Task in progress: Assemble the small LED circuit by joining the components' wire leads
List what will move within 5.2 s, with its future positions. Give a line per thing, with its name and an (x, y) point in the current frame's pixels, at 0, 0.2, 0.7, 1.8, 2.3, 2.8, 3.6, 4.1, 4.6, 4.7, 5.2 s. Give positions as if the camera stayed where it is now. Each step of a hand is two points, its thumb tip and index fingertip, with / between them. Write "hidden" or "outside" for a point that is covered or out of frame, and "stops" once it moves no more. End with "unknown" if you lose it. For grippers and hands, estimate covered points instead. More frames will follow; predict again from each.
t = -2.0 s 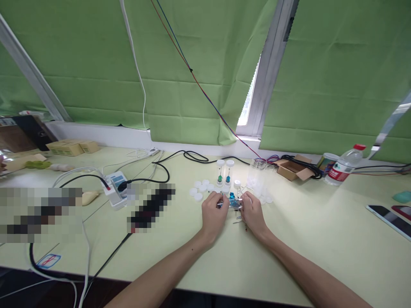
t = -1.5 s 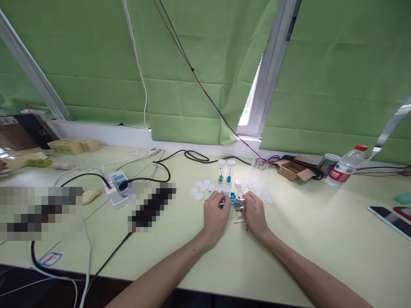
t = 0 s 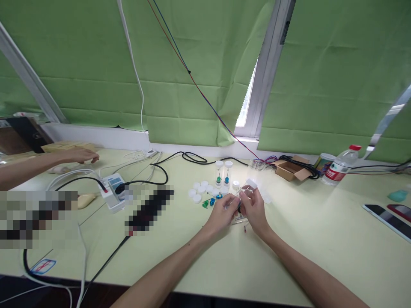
clear vial with white cap: (248, 191) (248, 191) (247, 191) (244, 193) (234, 189) (218, 191) (216, 194) (217, 197) (217, 197) (217, 197) hidden
blue component with wire leads: hidden hidden hidden hidden hidden (234, 207) (236, 205) (237, 209) (242, 207) (243, 206) (249, 197)
left hand: (239, 197)/(239, 207) (243, 202)/(242, 207) (243, 202)/(245, 214) (245, 209)/(244, 210) (237, 201)/(233, 202) (227, 188)/(225, 189) (224, 187)/(223, 192) (222, 190)/(217, 201) (223, 187)/(225, 195) (223, 187)/(225, 192) (241, 218)/(241, 222)
right hand: (241, 191)/(243, 190) (243, 190)/(244, 188) (242, 191)/(246, 184) (240, 195)/(246, 184) (241, 195)/(245, 182) (235, 198)/(235, 194) (234, 206)/(231, 199) (237, 211)/(231, 208) (235, 206)/(236, 207) (235, 205)/(237, 205) (241, 192)/(243, 190)

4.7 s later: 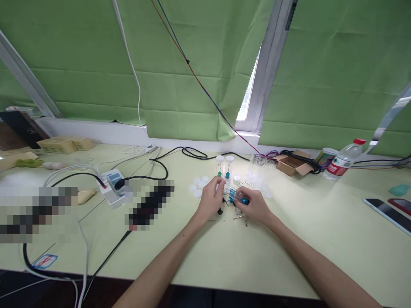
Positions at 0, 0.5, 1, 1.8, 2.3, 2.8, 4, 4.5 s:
clear vial with white cap: (218, 192) hidden hidden hidden hidden hidden (224, 198) (221, 197)
blue component with wire leads: (244, 201) (250, 191) (249, 192) (248, 193) (248, 193) (248, 193) (238, 205) (237, 206)
left hand: (224, 182)/(226, 187) (242, 212)/(242, 217) (237, 208)/(237, 216) (225, 187)/(228, 188) (228, 189)/(234, 187) (228, 187)/(232, 189) (228, 190)/(224, 202) (230, 191)/(222, 200)
right hand: (236, 200)/(238, 200) (242, 187)/(244, 185) (241, 189)/(243, 187) (241, 190)/(240, 187) (242, 190)/(241, 186) (242, 190)/(240, 187) (238, 207)/(234, 206) (237, 207)/(235, 209)

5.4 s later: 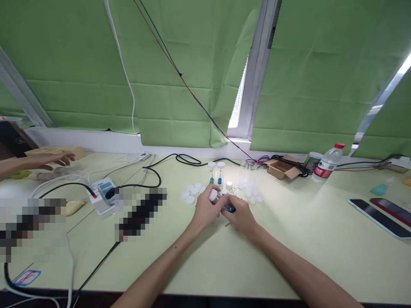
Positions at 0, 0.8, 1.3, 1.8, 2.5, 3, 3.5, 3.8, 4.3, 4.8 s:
clear vial with white cap: (216, 198) (202, 173) (203, 175) stops
blue component with wire leads: (229, 208) (227, 199) (227, 200) (236, 204) stops
left hand: (227, 196)/(222, 194) (205, 166)/(203, 158) (207, 173)/(205, 161) (221, 195)/(225, 194) (223, 208)/(227, 207) (224, 208)/(226, 209) (224, 207)/(225, 212) (224, 203)/(224, 207) (226, 195)/(223, 203) (226, 199)/(225, 200)
right hand: (226, 207)/(228, 210) (226, 198)/(224, 198) (227, 199)/(224, 200) (229, 198)/(226, 200) (232, 199)/(227, 199) (230, 201)/(227, 202) (228, 203)/(224, 203) (230, 200)/(225, 199) stops

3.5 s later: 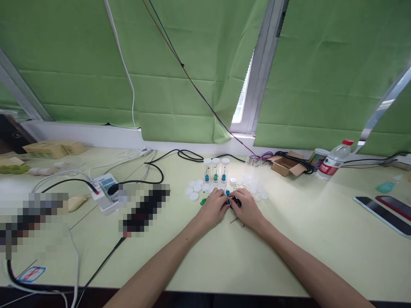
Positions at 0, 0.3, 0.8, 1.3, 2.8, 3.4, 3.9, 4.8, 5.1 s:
blue component with wire leads: hidden (228, 195) (229, 195) (227, 194) (218, 189) (220, 192) stops
left hand: (227, 203)/(229, 208) (228, 200)/(228, 204) (230, 192)/(227, 200) (231, 196)/(229, 196) (224, 187)/(220, 188) (226, 189)/(222, 191) (227, 196)/(226, 197) stops
right hand: (232, 199)/(228, 200) (234, 196)/(229, 196) (230, 198)/(228, 196) (231, 198)/(228, 196) (235, 220)/(236, 219) (230, 214)/(232, 218) (230, 210)/(231, 216) (230, 203)/(231, 209) (232, 197)/(235, 203)

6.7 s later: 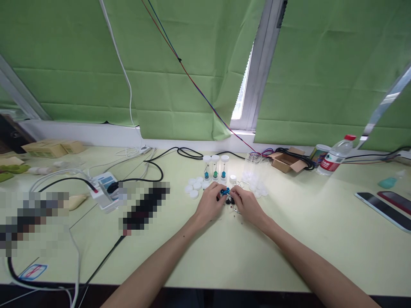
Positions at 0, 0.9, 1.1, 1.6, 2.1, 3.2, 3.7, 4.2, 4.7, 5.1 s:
left hand: (225, 194)/(228, 192) (228, 200)/(232, 198) (230, 200)/(234, 200) (231, 197)/(235, 198) (230, 196)/(233, 195) (230, 197)/(234, 195) (226, 190)/(226, 187) stops
right hand: (233, 192)/(232, 199) (234, 193)/(231, 196) (235, 192)/(233, 195) (236, 189)/(236, 186) (238, 187)/(236, 187) (239, 186)/(235, 185) (241, 184)/(240, 186) (226, 211)/(247, 218) (232, 219)/(252, 222) (238, 226)/(249, 225)

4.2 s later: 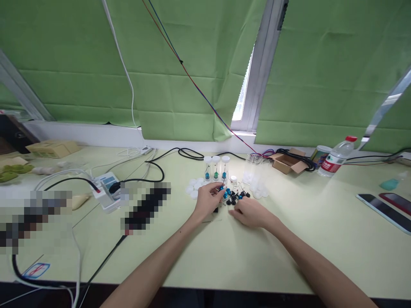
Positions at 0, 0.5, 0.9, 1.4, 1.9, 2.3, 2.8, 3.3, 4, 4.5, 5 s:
right hand: (227, 212)/(248, 219) (232, 220)/(253, 223) (239, 227)/(249, 226) (239, 222)/(247, 223) (240, 222)/(246, 224) (240, 229)/(248, 227) (239, 228)/(249, 226) (239, 226)/(248, 225) (232, 211)/(238, 217) (233, 207)/(237, 212) (234, 203)/(237, 210)

